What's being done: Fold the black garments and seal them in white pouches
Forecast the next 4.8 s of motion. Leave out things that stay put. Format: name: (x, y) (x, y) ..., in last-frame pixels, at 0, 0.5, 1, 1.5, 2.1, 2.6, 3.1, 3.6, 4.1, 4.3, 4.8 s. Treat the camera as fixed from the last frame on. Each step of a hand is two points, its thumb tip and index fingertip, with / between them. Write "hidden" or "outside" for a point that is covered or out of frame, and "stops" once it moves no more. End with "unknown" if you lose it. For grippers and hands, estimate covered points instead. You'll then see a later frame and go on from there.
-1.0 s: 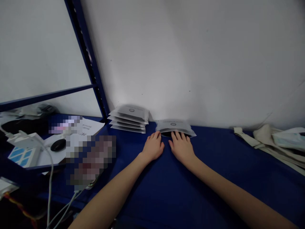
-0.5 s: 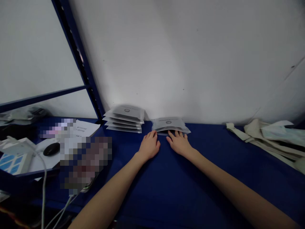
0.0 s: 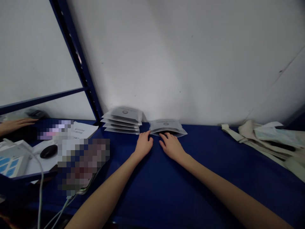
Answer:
frosted white zip pouch: (167, 127) (168, 127) (169, 129) (169, 130) (169, 130) (166, 129) (163, 127) (164, 128) (166, 128) (166, 129) (187, 127)
left hand: (150, 138)/(151, 131) (149, 138)/(153, 131) (152, 140)/(159, 133) (155, 134)/(154, 135) (154, 138)/(154, 141) (150, 136)/(150, 138) (147, 135)/(147, 137) (147, 134)/(147, 138) (152, 138)/(152, 136) (152, 138)/(152, 136) (152, 137)/(150, 131)
right hand: (161, 140)/(161, 133) (159, 140)/(159, 131) (159, 138)/(158, 136) (157, 137)/(157, 138) (156, 139)/(157, 142) (166, 133)/(167, 136) (180, 129)/(180, 131) (185, 130)/(183, 130) (166, 143)/(160, 141) (166, 142)/(160, 140) (186, 139)/(182, 140)

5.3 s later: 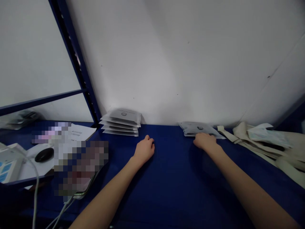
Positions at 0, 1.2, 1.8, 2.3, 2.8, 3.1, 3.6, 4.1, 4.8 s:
frosted white zip pouch: (123, 114) (148, 121) (161, 128) (162, 127) (162, 126) (162, 126) (160, 128) (161, 127) (163, 127)
left hand: (153, 144)/(154, 143) (153, 144)/(153, 143) (163, 146)/(165, 146) (181, 133)/(185, 136) (162, 133)/(164, 135) (146, 131)/(148, 134) (149, 133)/(146, 132) (149, 131)/(147, 131) (150, 132)/(151, 132)

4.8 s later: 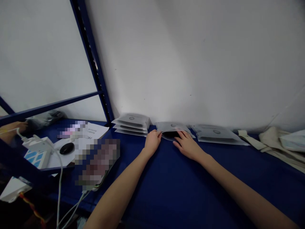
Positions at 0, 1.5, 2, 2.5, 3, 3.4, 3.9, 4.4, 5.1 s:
frosted white zip pouch: (174, 128) (177, 136) (175, 134) stops
black garment: (172, 135) (172, 162) (182, 171) (174, 162) (179, 142) (176, 170) (174, 175) (172, 184) (178, 185)
left hand: (161, 134)/(162, 134) (159, 135)/(159, 136) (173, 142)/(177, 142) (159, 131)/(160, 130) unknown
right hand: (173, 142)/(173, 139) (195, 176)/(186, 180) (187, 150)/(187, 154) (184, 160)/(176, 149) (205, 126)/(198, 128) (225, 168)/(204, 173) (189, 145)/(187, 140) (191, 141)/(191, 142) (207, 151)/(199, 145)

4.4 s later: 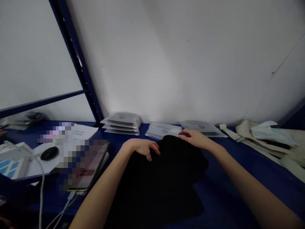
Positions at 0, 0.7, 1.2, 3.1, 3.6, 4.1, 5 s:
black garment: (162, 178) (168, 178) (163, 176) hidden hidden (173, 176) (172, 158)
left hand: (150, 161)/(161, 156) (139, 138)/(143, 137) (135, 138)/(134, 136) unknown
right hand: (179, 136)/(179, 137) (193, 144)/(186, 139) (179, 140)/(177, 138) unknown

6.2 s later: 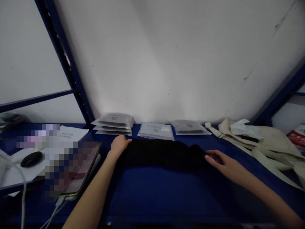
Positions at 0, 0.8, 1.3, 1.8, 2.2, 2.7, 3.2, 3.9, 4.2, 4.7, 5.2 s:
black garment: (162, 155) (163, 156) (154, 151) (145, 151) (145, 152) (146, 151) (153, 153) (150, 151) (150, 152) (155, 142) (164, 153)
left hand: (130, 140)/(127, 143) (130, 139)/(127, 143) (131, 140)/(128, 142) (131, 139)/(128, 142) (132, 143)/(129, 143) (132, 139)/(129, 143) (131, 155)/(128, 146) (122, 154)/(117, 161) (121, 153)/(120, 157) (162, 152)/(169, 151) (181, 179)/(182, 169)
right hand: (204, 155)/(205, 154) (206, 146)/(203, 152) (172, 125)/(177, 128) (144, 164)/(142, 150) (157, 163)/(150, 150) (163, 161)/(156, 151) (167, 141)/(163, 139) (168, 147)/(165, 144) (168, 147)/(166, 145) (169, 149)/(165, 147) (180, 134)/(175, 132)

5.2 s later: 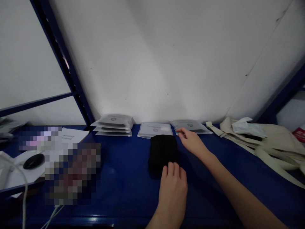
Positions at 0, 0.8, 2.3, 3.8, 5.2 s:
frosted white zip pouch: (155, 129) (155, 129) (152, 130) (152, 125) (147, 120)
black garment: (163, 153) (159, 155) (160, 141) (160, 140) (157, 140)
left hand: (181, 180)/(181, 170) (149, 166)/(149, 165) (145, 140)/(145, 139) (150, 139)/(151, 132) (143, 137)/(147, 131)
right hand: (180, 133)/(175, 132) (169, 151)/(171, 148) (170, 143)/(162, 134) (155, 144)/(154, 133) (155, 145)/(148, 132)

